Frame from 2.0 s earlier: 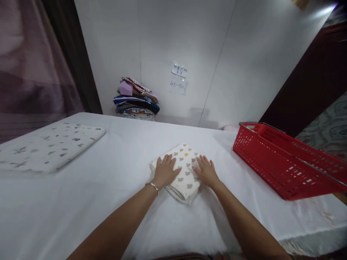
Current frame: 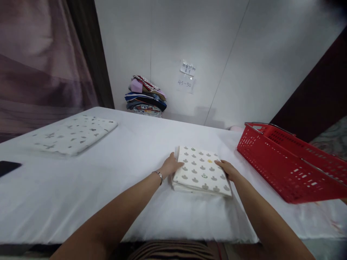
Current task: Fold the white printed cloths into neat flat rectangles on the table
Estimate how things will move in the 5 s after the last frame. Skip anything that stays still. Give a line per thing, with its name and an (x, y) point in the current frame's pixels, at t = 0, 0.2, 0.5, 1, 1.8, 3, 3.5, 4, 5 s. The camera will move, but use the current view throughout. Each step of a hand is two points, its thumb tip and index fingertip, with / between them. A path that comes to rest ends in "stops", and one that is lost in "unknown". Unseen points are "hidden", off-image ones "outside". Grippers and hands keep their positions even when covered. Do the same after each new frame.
cream cloth with gray motifs and a yellow spot: (201, 171) (200, 171) (201, 172) (187, 171) (179, 172) (184, 171) (188, 169) stops

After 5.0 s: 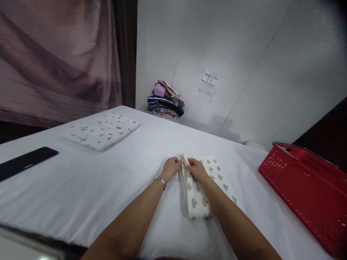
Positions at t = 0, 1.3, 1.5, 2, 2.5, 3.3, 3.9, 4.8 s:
left hand: (181, 163)/(180, 166) (179, 158)/(179, 157) (179, 158)/(178, 156) (179, 156)/(177, 153) (188, 158)/(188, 155) (197, 166)/(193, 158) (196, 166)/(191, 158) (193, 164)/(189, 155)
right hand: (187, 167)/(185, 161) (186, 164)/(185, 161) (185, 164)/(184, 161) (184, 164)/(183, 164) (193, 174)/(187, 174) (213, 166)/(213, 168) (212, 164)/(213, 165) (210, 173)/(210, 165)

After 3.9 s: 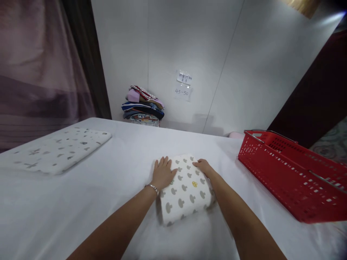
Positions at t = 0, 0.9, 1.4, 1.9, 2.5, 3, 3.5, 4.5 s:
cream cloth with gray motifs and a yellow spot: (184, 188) (184, 188) (185, 186) (187, 184) (187, 182) (179, 187) (186, 187) (209, 175)
left hand: (176, 169)/(171, 161) (173, 167)/(169, 159) (167, 177)/(155, 168) (169, 171)/(156, 165) (172, 175)/(160, 166) (178, 175)/(165, 161) (185, 174)/(174, 162) (178, 185)/(178, 181)
right hand: (193, 164)/(195, 164) (190, 173)/(190, 165) (196, 170)/(198, 170) (198, 167)/(198, 164) (198, 167)/(202, 158) (182, 177)/(181, 161) (181, 184)/(188, 161) (214, 181)/(214, 156)

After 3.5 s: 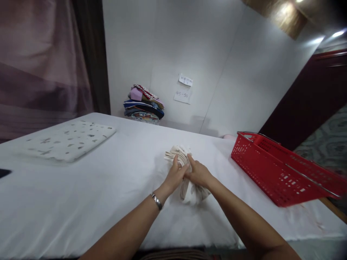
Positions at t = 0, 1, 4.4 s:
cream cloth with gray motifs and a yellow spot: (188, 176) (207, 166) hidden
left hand: (187, 164)/(177, 155) (179, 175)/(178, 173) (151, 189)/(149, 182)
right hand: (183, 173)/(189, 155) (211, 170)/(211, 150) (174, 170)/(172, 167)

